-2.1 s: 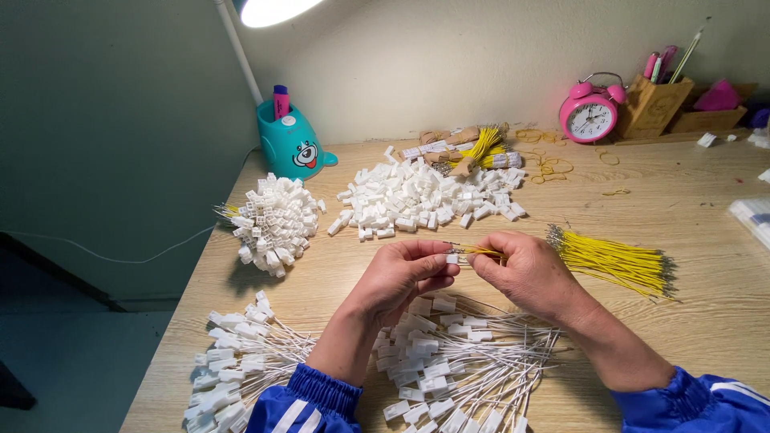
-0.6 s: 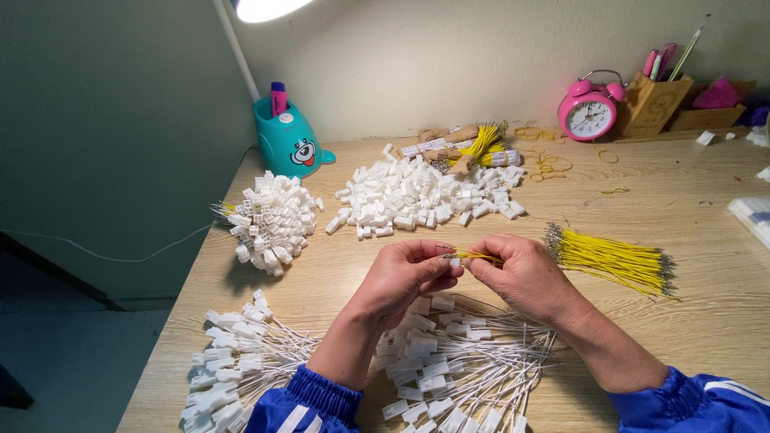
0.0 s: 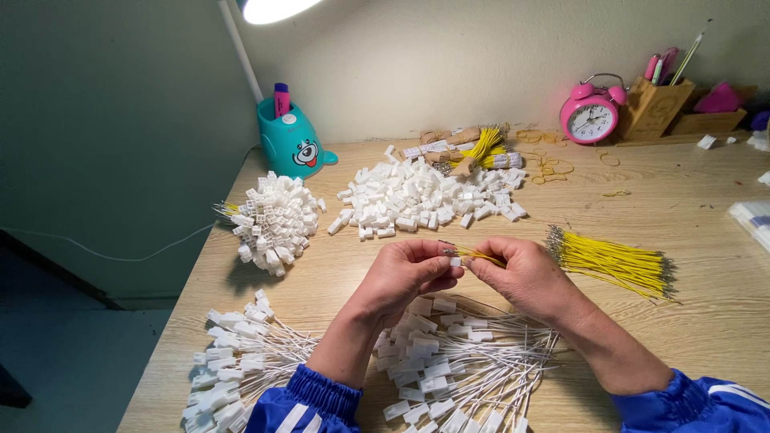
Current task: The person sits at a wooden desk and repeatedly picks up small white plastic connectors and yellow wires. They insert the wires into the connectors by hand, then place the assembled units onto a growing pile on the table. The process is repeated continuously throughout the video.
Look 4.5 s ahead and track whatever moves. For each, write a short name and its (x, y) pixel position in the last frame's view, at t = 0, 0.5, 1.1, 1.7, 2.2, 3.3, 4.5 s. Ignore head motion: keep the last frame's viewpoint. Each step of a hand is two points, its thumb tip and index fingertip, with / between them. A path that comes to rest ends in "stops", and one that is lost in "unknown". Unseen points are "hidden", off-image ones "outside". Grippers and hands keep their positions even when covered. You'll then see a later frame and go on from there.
white connector with wire lead: (455, 261) (456, 262) (454, 265) (456, 262) (456, 265) (459, 263) (438, 265)
left hand: (452, 261)/(456, 253) (453, 261)/(455, 253) (449, 263)/(453, 254) (450, 261)/(455, 253) (450, 264)/(454, 255) (454, 260)/(459, 254) (428, 258)/(432, 239)

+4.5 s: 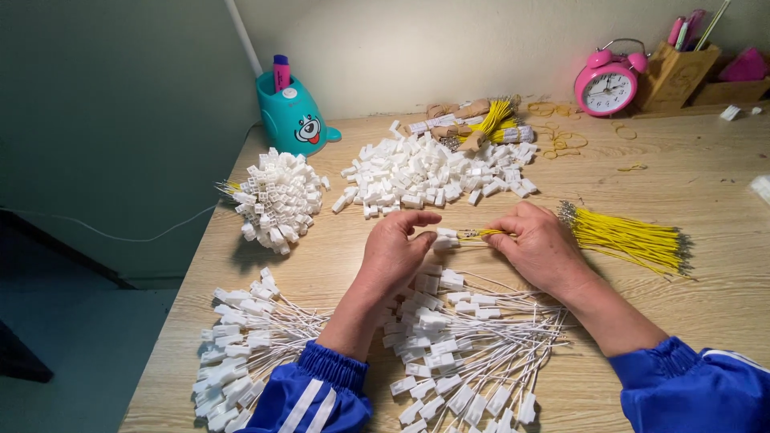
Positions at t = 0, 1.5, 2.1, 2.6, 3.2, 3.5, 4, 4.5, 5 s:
small bunch of yellow wires: (491, 232) (484, 232) (474, 229) (495, 221) (501, 220) (493, 223) stops
white connector with wire lead: (444, 243) (444, 228) stops
white connector with wire lead: hidden (438, 247) (452, 231) stops
left hand: (434, 236)/(438, 217) (439, 261)/(450, 251) (455, 231)/(454, 224) (447, 231)/(449, 218) (439, 227)/(446, 215) (444, 229)/(450, 220) stops
right hand: (486, 236)/(487, 234) (470, 239)/(467, 240) (470, 232)/(465, 231) (476, 226)/(475, 220) (481, 226)/(479, 225) (477, 234)/(476, 227) (471, 234)/(473, 228) (465, 232)/(465, 225) (471, 238)/(472, 235)

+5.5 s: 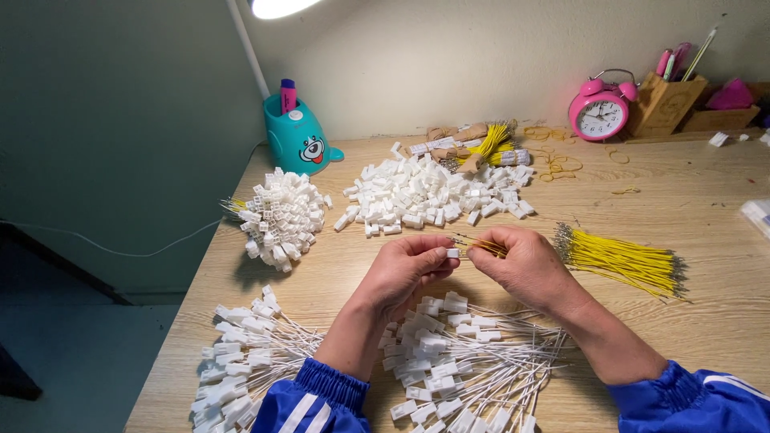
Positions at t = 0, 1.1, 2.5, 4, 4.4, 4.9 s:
small bunch of yellow wires: (487, 245) (484, 246) (503, 254) (492, 251) (499, 264) (533, 218)
white connector with wire lead: (452, 254) (457, 253) (434, 254) (433, 244) hidden hidden
white connector with wire lead: hidden hidden (458, 292) hidden (452, 273) (438, 245)
left hand: (447, 250)/(451, 241) (451, 250)/(455, 242) (429, 256)/(430, 255) (464, 300)/(463, 293) (452, 279)/(455, 269) (438, 245)/(440, 233)
right hand: (472, 256)/(471, 254) (470, 257)/(466, 255) (512, 264)/(517, 279) (492, 255)/(488, 264) (499, 278)/(500, 293) (515, 223)/(510, 219)

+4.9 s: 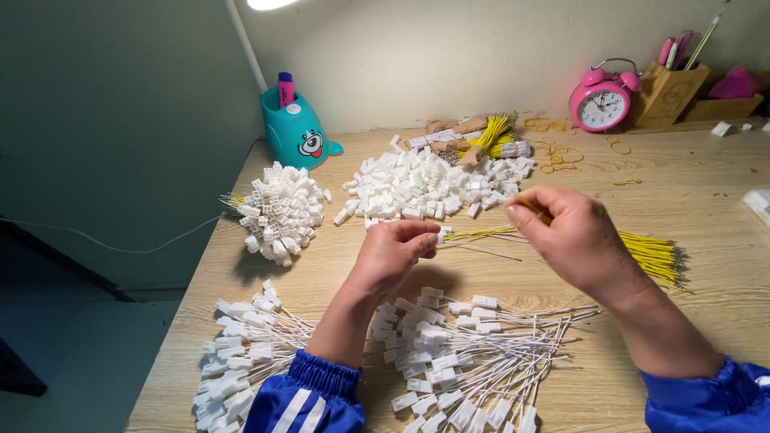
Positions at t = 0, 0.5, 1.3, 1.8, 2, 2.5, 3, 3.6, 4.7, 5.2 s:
small bunch of yellow wires: (533, 209) (484, 223) (479, 228) (472, 222) (473, 222) (483, 224) (481, 228) (481, 232) (481, 209) (479, 210)
left hand: (438, 238)/(440, 226) (433, 233)/(438, 222) (446, 234)/(449, 230) (441, 232)/(447, 227) (437, 233)/(444, 225) (438, 233)/(444, 223) (439, 232)/(443, 223) (444, 235)/(449, 228) (438, 249)/(434, 236) (487, 304)/(486, 295)
right hand: (514, 215)/(510, 211) (470, 234)/(471, 230) (462, 244)/(460, 236) (469, 233)/(470, 234) (468, 236)/(472, 239) (470, 235)/(472, 237) (464, 238)/(467, 236) (463, 237)/(464, 234) (475, 214)/(470, 217) (476, 214)/(476, 221)

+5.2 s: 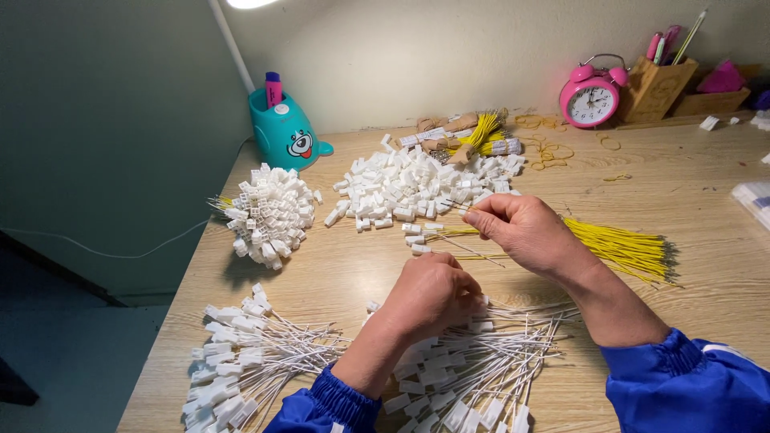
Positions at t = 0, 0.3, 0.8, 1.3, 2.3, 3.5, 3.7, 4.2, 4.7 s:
small bunch of yellow wires: (470, 209) (471, 211) (476, 214) (463, 229) (485, 210) (476, 221) stops
white connector with wire lead: (481, 301) (467, 278) (443, 239) (444, 233) (434, 228) (439, 231) stops
left hand: (480, 303)/(479, 294) (481, 305)/(478, 297) (445, 241)/(446, 223) (445, 230)/(445, 224) (431, 231)/(432, 216) (434, 230)/(435, 211) (436, 232)/(435, 211) stops
right hand: (467, 213)/(468, 220) (469, 215)/(468, 221) (466, 219)/(467, 215) (461, 234)/(461, 231) (475, 221)/(476, 217) (468, 231)/(470, 230) stops

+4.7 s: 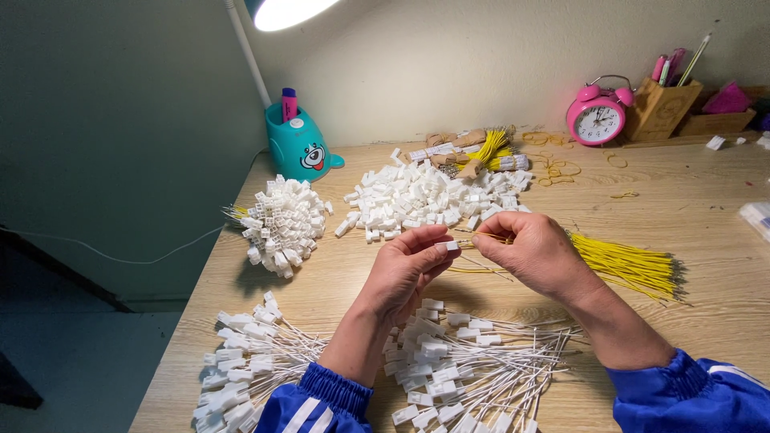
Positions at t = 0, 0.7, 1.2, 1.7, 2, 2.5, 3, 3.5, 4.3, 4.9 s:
small bunch of yellow wires: (486, 235) (480, 238) (482, 242) (480, 244) (477, 245) (467, 251) (478, 232) (466, 244) (463, 255) (469, 244)
white connector with wire lead: (452, 245) (452, 249) (453, 251) (454, 251) (453, 252) (448, 260) (446, 273) stops
white connector with wire lead: (458, 319) (458, 319) (458, 319) (458, 319) (458, 319) (458, 319) (458, 319) (458, 319) (443, 301) (443, 244)
left hand: (448, 247)/(446, 227) (449, 248)/(446, 229) (449, 250)/(447, 231) (450, 252)/(447, 232) (450, 253)/(447, 235) (445, 265)/(449, 250) (442, 307)/(444, 288) (441, 313)/(441, 300) (442, 311)/(443, 297) (437, 241)/(440, 232)
right hand: (477, 244)/(478, 241) (473, 249)/(474, 251) (465, 250)/(469, 250) (465, 249)/(467, 248) (462, 250)/(464, 251) (467, 255)/(463, 256) (475, 236)/(471, 233) (468, 245)/(467, 247) (461, 262)/(458, 264) (473, 249)/(472, 247)

